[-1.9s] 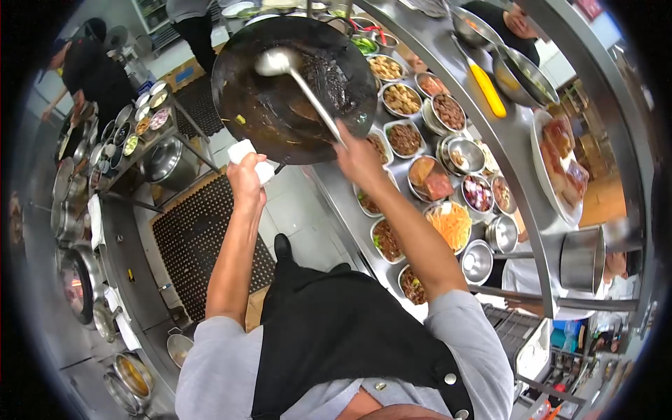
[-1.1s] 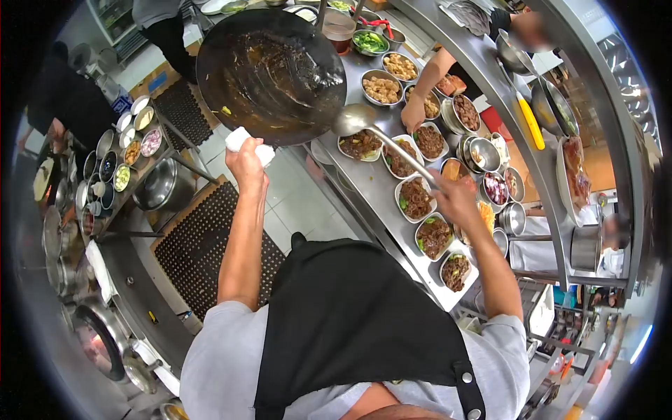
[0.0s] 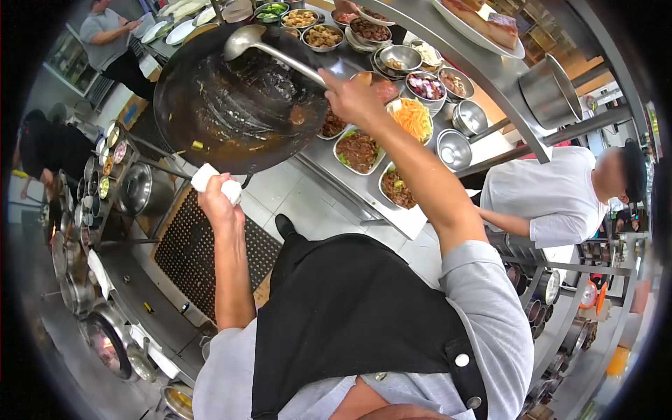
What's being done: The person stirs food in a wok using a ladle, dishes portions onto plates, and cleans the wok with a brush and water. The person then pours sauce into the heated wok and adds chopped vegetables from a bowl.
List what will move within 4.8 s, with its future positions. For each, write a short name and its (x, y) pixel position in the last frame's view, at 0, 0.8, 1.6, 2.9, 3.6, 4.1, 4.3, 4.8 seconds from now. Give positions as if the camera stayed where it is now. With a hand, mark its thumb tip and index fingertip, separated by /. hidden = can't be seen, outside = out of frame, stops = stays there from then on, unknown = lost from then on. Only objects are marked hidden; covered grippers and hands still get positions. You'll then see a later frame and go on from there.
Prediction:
large black wok: (242, 99) (238, 85) (185, 234) (89, 349) (90, 351) (92, 354) (94, 354) (102, 351)
long steel ladle with wooden handle: (278, 57) (371, 119) (215, 205) (69, 318) (70, 319) (77, 311) (76, 316) (67, 322)
small white cloth: (216, 183) (227, 153) (202, 291) (108, 352) (105, 350) (111, 349) stops
left hand: (224, 174)/(218, 169) (232, 145)/(223, 141) (198, 281)/(197, 284) (105, 350)/(107, 351) (103, 353)/(105, 350) (112, 357)/(109, 349) (106, 357)/(107, 349) (107, 350)/(112, 350)
right hand: (332, 93)/(326, 71) (430, 155)/(419, 132) (265, 220)/(277, 222) (72, 315)/(69, 314) (68, 306)/(69, 305) (74, 296)/(74, 295) (67, 296)/(68, 296) (64, 308)/(67, 312)

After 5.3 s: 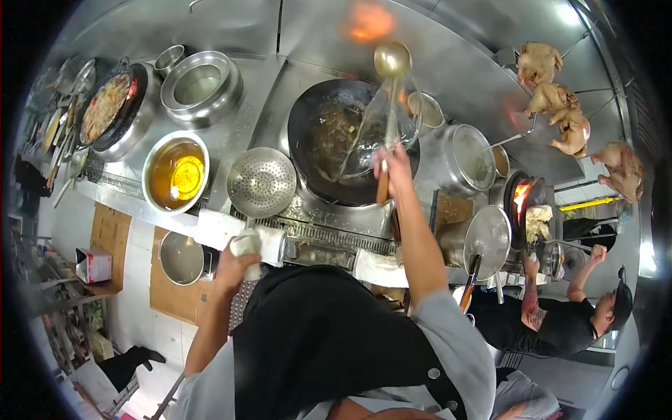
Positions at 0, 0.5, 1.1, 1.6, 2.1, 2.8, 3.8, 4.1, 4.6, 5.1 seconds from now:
long steel ladle with wooden handle: (392, 113) (477, 166) (442, 186) (473, 179) (465, 180) (342, 176) (333, 170) (332, 154) (251, 199) (255, 209)
small white cloth: (247, 250) (228, 258) (315, 196) (249, 237) (265, 255) (334, 221) (315, 211) (312, 207) (255, 280) (287, 231)
bamboo wok brush: (398, 233) (398, 233) (398, 233) (398, 233) (398, 233) (400, 228) (349, 119) (386, 93) (334, 114) (326, 140)
left hand: (259, 256)/(254, 237) (236, 253)/(234, 248) (326, 189)/(321, 186) (257, 246)/(243, 233) (278, 258)/(267, 242) (338, 200)/(350, 210) (317, 198)/(326, 200) (307, 213)/(307, 198) (268, 284)/(259, 270) (287, 221)/(293, 224)
right hand: (380, 146)/(384, 133) (463, 172)/(470, 173) (446, 218)/(442, 224) (461, 193)/(465, 186) (469, 196)/(467, 200) (396, 241)/(412, 227) (368, 140)/(366, 128) (391, 114)/(400, 100) (332, 128)/(339, 127) (330, 146)/(335, 141)

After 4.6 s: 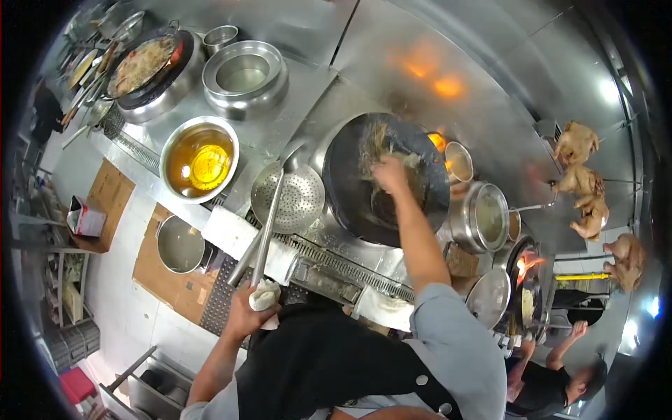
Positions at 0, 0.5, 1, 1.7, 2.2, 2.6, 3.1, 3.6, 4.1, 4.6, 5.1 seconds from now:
small white cloth: (265, 299) (308, 257) (335, 211) (335, 214) (334, 213) (336, 215) (338, 216) (339, 218) (339, 219) (344, 225) (346, 222)
bamboo wok brush: (378, 147) (364, 171) (356, 202) (395, 150) (415, 151) (408, 147) (406, 146) (382, 159) (355, 178) (383, 194) (353, 173)
left hand: (278, 307)/(271, 290) (312, 247)/(314, 250) (343, 206)/(331, 198) (346, 215)/(329, 204) (346, 215)/(327, 202) (348, 215)/(329, 204) (349, 218)/(328, 208) (350, 221)/(329, 211) (347, 222)/(336, 215) (355, 222)/(353, 222) (356, 212)/(352, 215)
right hand: (375, 162)/(381, 162) (367, 180)/(372, 175) (367, 224)/(367, 209) (400, 170)/(404, 167) (430, 167)/(429, 159) (417, 165)/(418, 155) (401, 170)/(405, 169) (385, 180)/(390, 173) (358, 199)/(363, 186) (394, 211)/(394, 206) (360, 194)/(360, 184)

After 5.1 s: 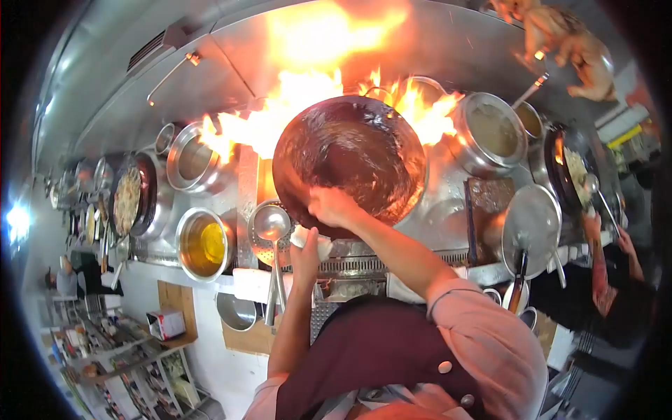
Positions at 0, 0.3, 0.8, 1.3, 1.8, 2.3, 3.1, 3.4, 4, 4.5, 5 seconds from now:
large black wok: (350, 167) (350, 168) (339, 168) (332, 165) (343, 155) (343, 175) (349, 164) stops
long steel ladle with wooden handle: (276, 255) (276, 255) (276, 255) (276, 255) (276, 255) (276, 255) (276, 255) (282, 263) (169, 222) (139, 197) (115, 210)
small white cloth: (310, 240) (304, 238) (297, 243) (269, 230) (277, 218) (283, 255) (320, 309) (239, 374) (222, 382) (165, 349) (124, 315)
bamboo wok brush: (301, 189) (437, 146) (439, 254) (470, 311) (461, 171) (370, 208) (441, 255) (441, 255) hidden hidden hidden
left hand: (313, 227)/(314, 230) (309, 221)/(313, 226) (304, 232)/(304, 230) (277, 226)/(277, 224) (289, 220)/(282, 209) (301, 261)/(286, 245) (328, 320)/(321, 299) (247, 380)/(241, 368) (226, 382)/(228, 384) (224, 396)/(227, 399) (123, 311)/(122, 312)
right hand: (314, 205)/(313, 194) (449, 164)/(453, 155) (437, 281)/(447, 268) (459, 332)/(471, 317) (462, 191)/(470, 173) (383, 235)/(380, 218) (329, 324)/(326, 317) (279, 323)/(276, 323) (167, 299)/(163, 287) (127, 240)/(129, 235) (103, 243)/(99, 235)

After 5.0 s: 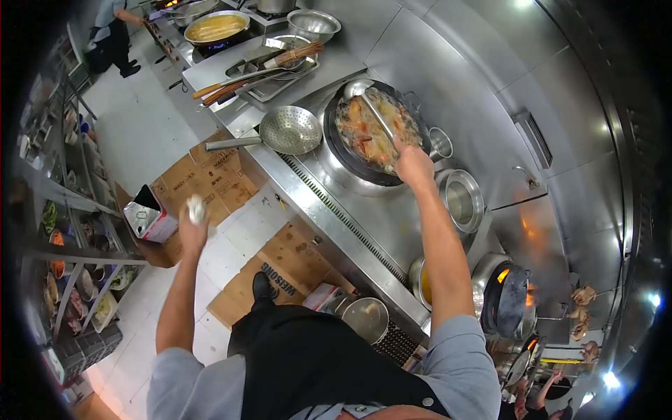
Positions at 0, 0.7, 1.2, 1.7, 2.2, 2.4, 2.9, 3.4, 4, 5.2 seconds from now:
long steel ladle with wooden handle: (378, 118) (417, 146) (388, 131) (393, 161) (392, 153) (387, 149) (416, 159) (415, 153) (433, 182) (483, 334)
small white cloth: (195, 210) (226, 151) (254, 167) (301, 128) (332, 129) (329, 128) (336, 135) (366, 151) (379, 165) (424, 360)
perforated steel skimmer: (290, 130) (290, 129) (289, 130) (331, 66) (359, 88) (356, 83) (366, 86) (391, 107) (405, 111) (431, 286)
left hand: (209, 208)/(192, 199) (236, 155)/(226, 148) (268, 161)/(269, 165) (309, 146)/(304, 134) (332, 139)/(328, 126) (331, 139)/(324, 122) (337, 149)/(330, 130) (364, 161)/(358, 145) (384, 175)/(376, 164) (429, 362)/(426, 351)
right hand: (403, 160)/(397, 136) (441, 196)/(436, 171) (397, 184)/(403, 159) (392, 212)/(402, 188) (375, 192)/(388, 180) (379, 178)/(387, 165) (407, 192)/(421, 181) (407, 173)/(406, 173) (416, 234)/(429, 220) (486, 348)/(481, 344)

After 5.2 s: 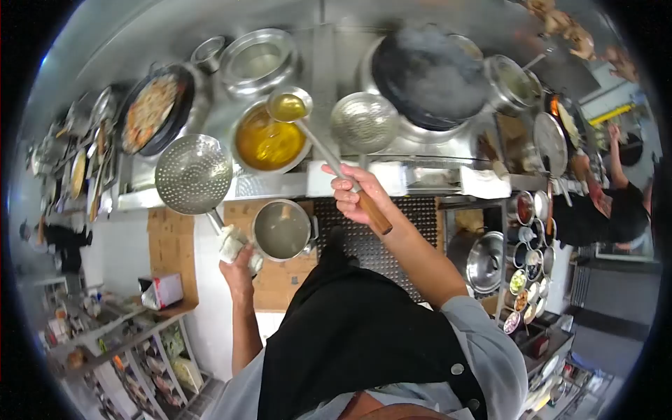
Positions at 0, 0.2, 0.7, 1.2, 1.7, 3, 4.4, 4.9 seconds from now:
long steel ladle with wooden handle: (320, 149) (383, 123) (478, 125) (473, 149) (480, 144) (509, 153) (507, 167) (494, 168)
small white cloth: (236, 248) (253, 207) (240, 204) (178, 250) (124, 215) (420, 188) (456, 172) hidden
perforated steel skimmer: (193, 174) (230, 116) (200, 146) (141, 226) (116, 181) hidden hidden hidden
left hand: (249, 245)/(241, 235) (266, 203)/(257, 188) (247, 192)/(246, 188) (181, 241)/(179, 238) (125, 207)/(128, 208) (431, 194)/(426, 186) (465, 175)/(460, 175) (416, 295)/(410, 290)
right hand: (345, 164)/(328, 166) (419, 148)/(395, 143) (478, 135)/(477, 130) (465, 195)/(474, 173) (458, 182)/(468, 156) (520, 192)/(522, 183) (521, 196)/(530, 183) (440, 303)/(437, 300)

